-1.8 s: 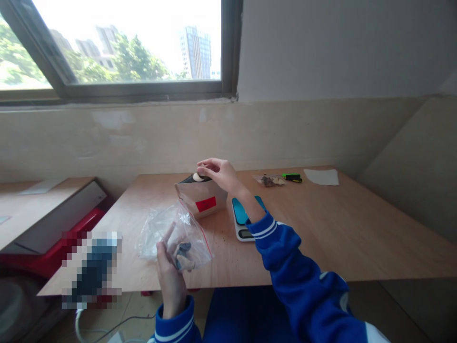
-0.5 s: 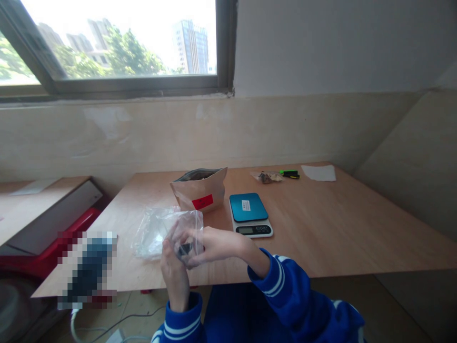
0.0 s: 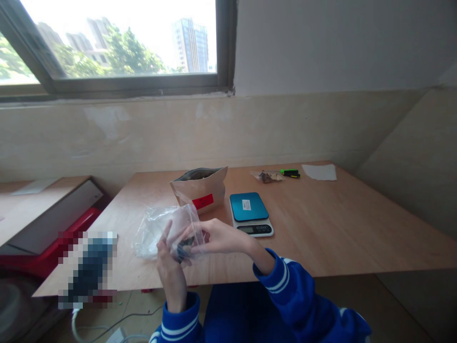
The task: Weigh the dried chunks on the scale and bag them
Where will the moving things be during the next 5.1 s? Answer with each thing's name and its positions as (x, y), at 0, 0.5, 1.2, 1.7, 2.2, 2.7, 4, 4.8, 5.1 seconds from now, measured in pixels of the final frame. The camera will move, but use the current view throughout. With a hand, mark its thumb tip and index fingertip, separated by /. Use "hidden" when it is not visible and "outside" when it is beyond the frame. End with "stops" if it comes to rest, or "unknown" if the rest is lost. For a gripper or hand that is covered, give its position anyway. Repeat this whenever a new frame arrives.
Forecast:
clear zip bag with red seal: (186, 234) (186, 234) (180, 238) (185, 237) (186, 233) (178, 230) (165, 222) (164, 227) (164, 227)
clear zip bag with white sticker: (267, 176) (267, 176) (267, 176) (267, 176) (267, 176) (267, 176) (269, 177) (231, 232) (223, 234)
small bunch of dark dried chunks: (186, 245) (192, 237) (199, 172) hidden hidden hidden hidden hidden hidden
left hand: (160, 239)/(167, 222) (160, 240)/(168, 222) (148, 244)/(159, 225) (152, 244)/(163, 224) (166, 245)/(173, 224) (153, 246)/(150, 235) (182, 238)/(183, 225) (230, 238)/(226, 240) (225, 238)/(219, 246)
right hand: (190, 255)/(182, 244) (196, 241)/(196, 234) (202, 169)/(197, 167) (200, 189)/(190, 193) (188, 202)/(190, 189) (201, 192)/(202, 184) (281, 169)/(279, 169) (241, 225)/(239, 223) (227, 239)/(224, 237)

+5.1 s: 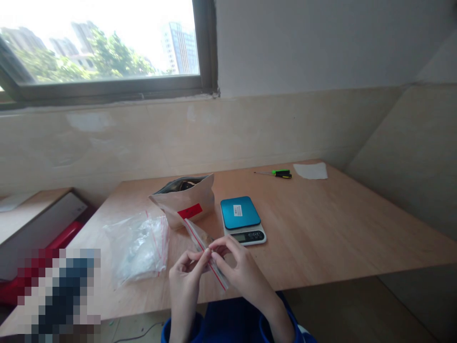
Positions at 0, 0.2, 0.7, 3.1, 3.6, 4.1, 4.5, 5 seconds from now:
clear zip bag with white sticker: (206, 252) (202, 251) (198, 245) (202, 249) (205, 249) (186, 251) (171, 252) (173, 252)
handful of pale and dark dried chunks: hidden hidden hidden (207, 260) (213, 256) (217, 239) (180, 175) (182, 188)
left hand: (212, 253)/(206, 262) (211, 253)/(204, 266) (215, 257)/(204, 269) (186, 246)/(198, 243) unknown
right hand: (214, 254)/(210, 252) (211, 257)/(208, 255) (211, 257)/(209, 251) (210, 264)/(212, 248) (210, 268)/(209, 251) (220, 247)/(226, 224) (182, 182)/(176, 167) (179, 186)/(168, 181)

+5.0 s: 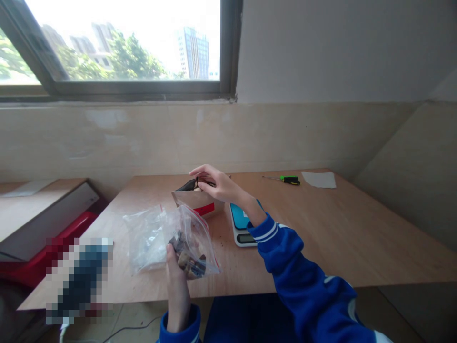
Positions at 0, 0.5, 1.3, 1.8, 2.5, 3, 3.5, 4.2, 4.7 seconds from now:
clear zip bag with white sticker: (191, 244) (191, 245) (192, 244) (196, 251) (208, 244) (198, 241) (196, 239) stops
dark dried chunk: hidden hidden hidden hidden hidden (201, 218) (205, 174) hidden hidden
left hand: (171, 243)/(187, 238) (171, 242)/(186, 238) (171, 243)/(187, 239) (172, 244)/(194, 239) (187, 241)/(207, 237) (177, 241)/(195, 233) (177, 240)/(189, 228) stops
right hand: (200, 183)/(190, 177) (201, 183)/(200, 186) (206, 181)/(204, 185) (204, 242)/(192, 246) (207, 239)/(206, 245) (209, 227)/(205, 214) (214, 181)/(206, 176) (209, 183)/(205, 181) (208, 186)/(207, 188)

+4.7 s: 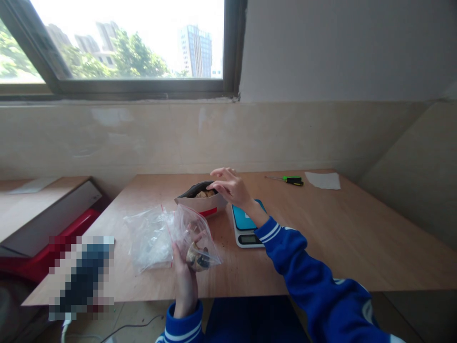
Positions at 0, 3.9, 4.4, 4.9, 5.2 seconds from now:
kraft paper pouch with red label: (203, 201) (210, 211) stops
clear zip bag with white sticker: (196, 240) (204, 254) stops
bunch of pale and dark dried slices: (198, 256) (230, 209) (224, 204) (222, 208) (220, 211)
left hand: (176, 239)/(190, 227) (185, 241)/(185, 226) unknown
right hand: (209, 187)/(208, 188) (241, 202)/(233, 206) (241, 197)/(230, 202) (236, 207)/(230, 206) (227, 206)/(228, 206)

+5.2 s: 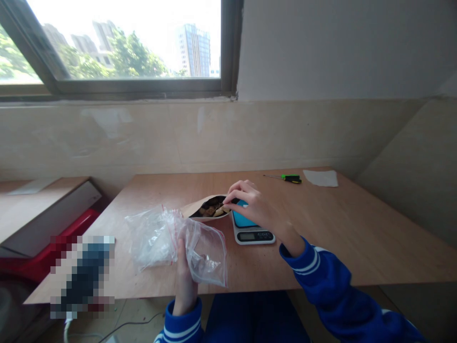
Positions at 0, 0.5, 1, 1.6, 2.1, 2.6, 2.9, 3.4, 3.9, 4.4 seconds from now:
kraft paper pouch with red label: (207, 207) (205, 207) (204, 207) (205, 205) (203, 193) (205, 190) (205, 185) (201, 190) (197, 194) (195, 195)
clear zip bag with white sticker: (205, 252) (206, 255) (207, 257) (194, 264) (155, 230) (160, 234) (163, 235) (159, 231) stops
right hand: (225, 203)/(226, 204) (217, 205)/(218, 207) (212, 215)/(209, 214) (218, 195)/(218, 194) (210, 165)/(207, 169) (210, 160)/(211, 167) (212, 150)/(210, 156) (204, 174)/(212, 157) (207, 194)/(209, 178) (213, 197)/(211, 186)

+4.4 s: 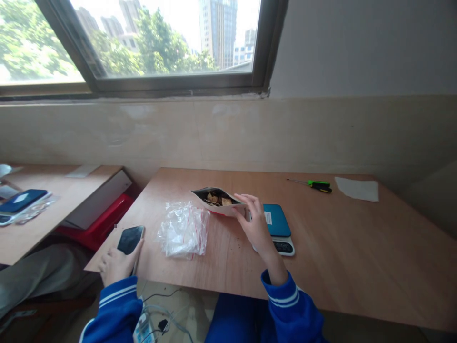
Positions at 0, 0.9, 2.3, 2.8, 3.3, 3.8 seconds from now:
pale dried slice: hidden hidden hidden hidden (222, 226) (277, 223)
left hand: (142, 238)/(113, 249) (208, 220)/(207, 216) (199, 244)/(194, 230) (202, 248)/(195, 234) stops
right hand: (235, 208)/(233, 196) (244, 215)/(232, 204) (217, 229)/(222, 221) (220, 223)/(228, 218) (221, 225)/(225, 225) (276, 226)/(280, 220)

